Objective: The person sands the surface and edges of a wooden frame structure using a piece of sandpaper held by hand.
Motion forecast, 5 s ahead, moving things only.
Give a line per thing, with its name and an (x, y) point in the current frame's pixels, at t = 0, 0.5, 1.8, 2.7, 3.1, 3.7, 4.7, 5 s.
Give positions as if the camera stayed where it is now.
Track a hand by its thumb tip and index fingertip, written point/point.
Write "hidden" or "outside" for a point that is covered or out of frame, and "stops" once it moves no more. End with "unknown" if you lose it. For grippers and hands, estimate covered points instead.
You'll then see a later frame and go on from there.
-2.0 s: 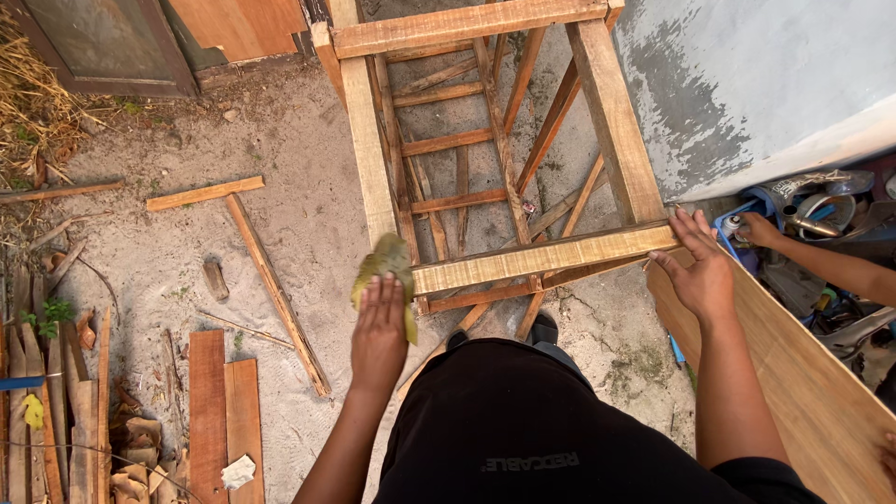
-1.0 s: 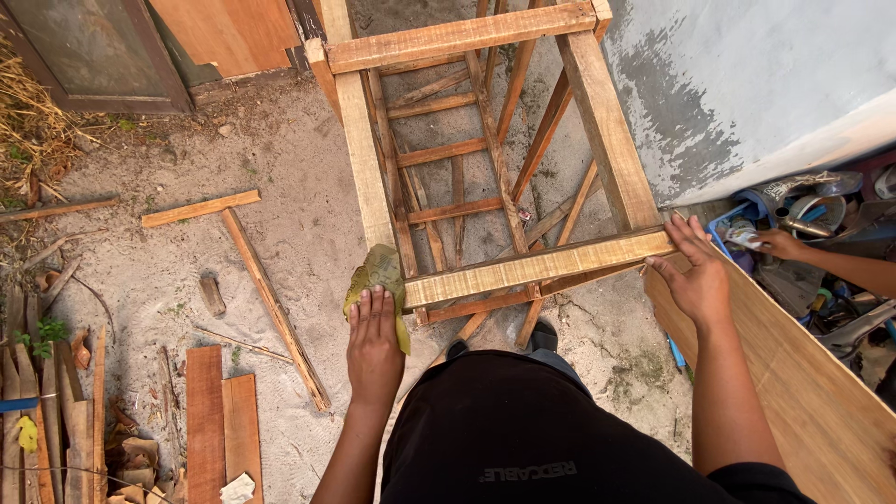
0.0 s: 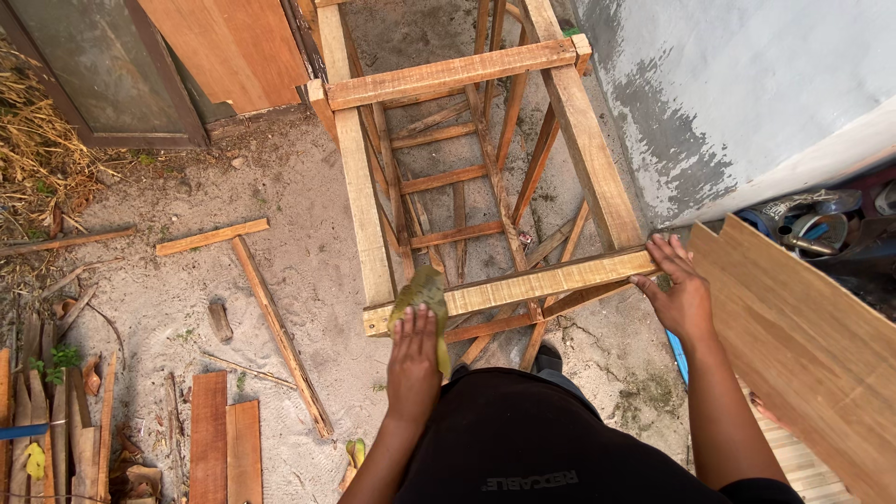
yellow-green piece of sandpaper: (420, 302) (424, 296) (443, 287) (480, 276) (543, 269) (504, 269) (494, 267) (512, 272)
left hand: (411, 340)/(423, 311) (411, 338)/(429, 305) (447, 326)/(454, 298) (487, 316)/(492, 286) (530, 313)/(548, 281) (512, 301)/(514, 274) (495, 303)/(506, 274) (516, 309)/(527, 281)
right hand: (627, 276)/(643, 237) (614, 279)/(630, 239) (594, 286)/(610, 243) (588, 302)/(598, 251) (589, 304)/(595, 250) (611, 290)/(608, 248) stops

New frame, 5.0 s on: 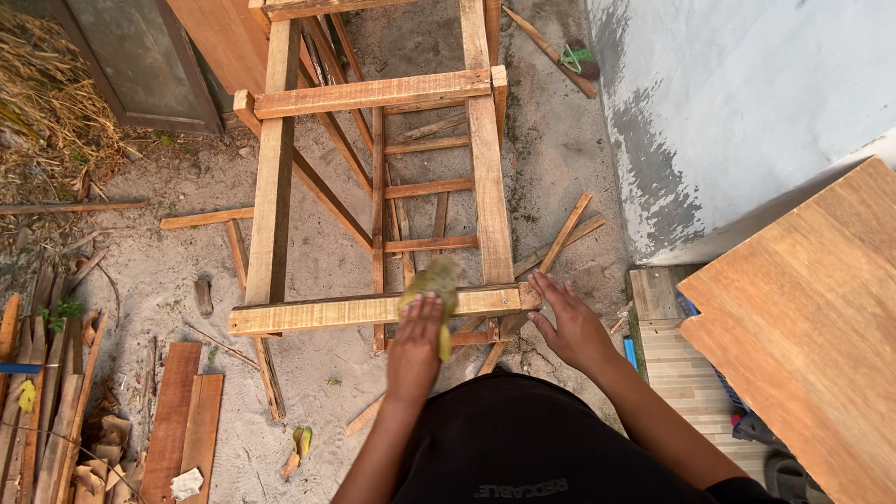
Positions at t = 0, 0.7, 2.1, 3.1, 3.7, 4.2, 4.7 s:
yellow-green piece of sandpaper: (431, 290) (345, 295) (298, 287) (341, 276) (341, 272) (351, 276) (344, 294)
left hand: (431, 327)/(443, 301) (346, 336)/(358, 305) (283, 322)/(304, 301) (311, 286)/(338, 284) (314, 274)/(342, 273) (320, 283)/(343, 287) (325, 281)/(344, 298)
right hand: (527, 317)/(533, 274) (488, 329)/(510, 278) (402, 349)/(419, 307) (330, 353)/(361, 325) (322, 355)/(365, 327) (311, 328)/(361, 331) (304, 326)/(353, 334)

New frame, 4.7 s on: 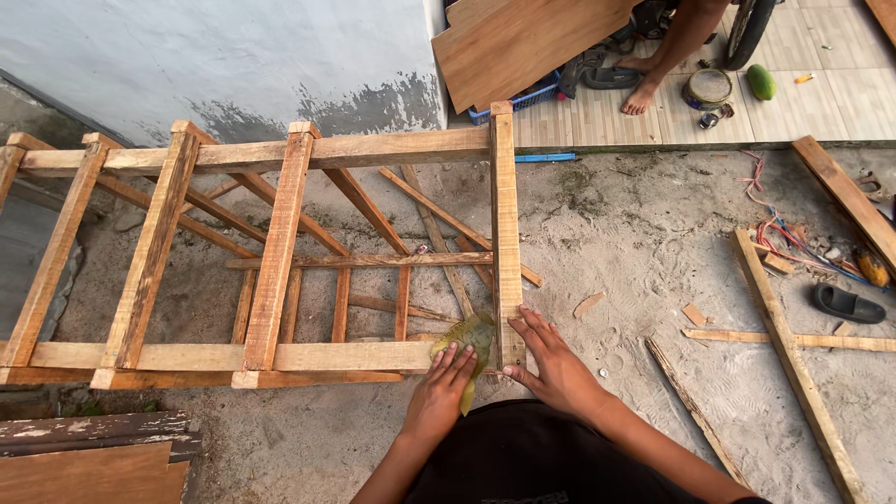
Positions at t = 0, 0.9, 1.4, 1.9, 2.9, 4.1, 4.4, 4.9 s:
yellow-green piece of sandpaper: (466, 346) (467, 346) (440, 329) (461, 343) (439, 335) (451, 340) (416, 327) (413, 331)
left hand: (451, 368)/(471, 345) (453, 368)/(470, 343) (450, 360)/(456, 336) (448, 367)/(460, 342) (433, 362)/(441, 332) (440, 365)/(454, 343) (418, 359)/(425, 333) (413, 360)/(417, 335)
right hand: (504, 371)/(513, 318) (502, 369)/(506, 311) (503, 365)/(509, 307) (507, 360)/(510, 304) (499, 368)/(501, 310) (503, 359)/(514, 302) (504, 354)/(517, 298) (508, 345)/(531, 295)

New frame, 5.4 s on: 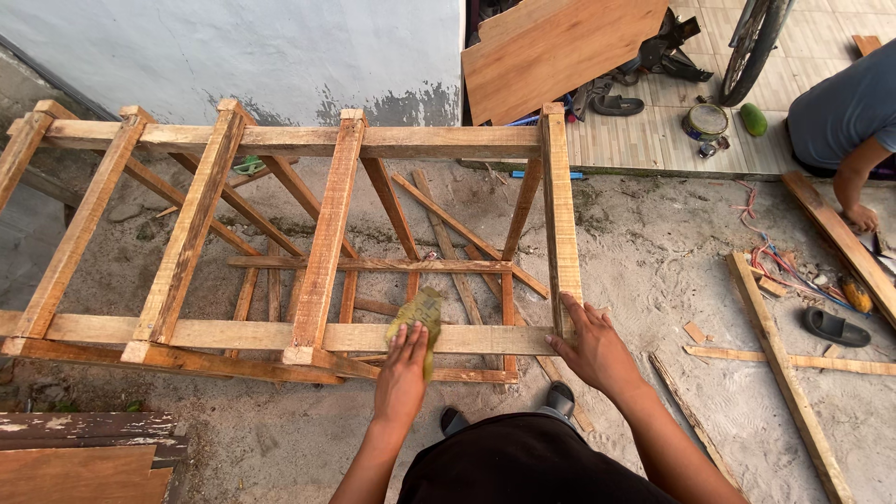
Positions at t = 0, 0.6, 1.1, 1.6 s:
yellow-green piece of sandpaper: (417, 321) (412, 321) (430, 339) (410, 328)

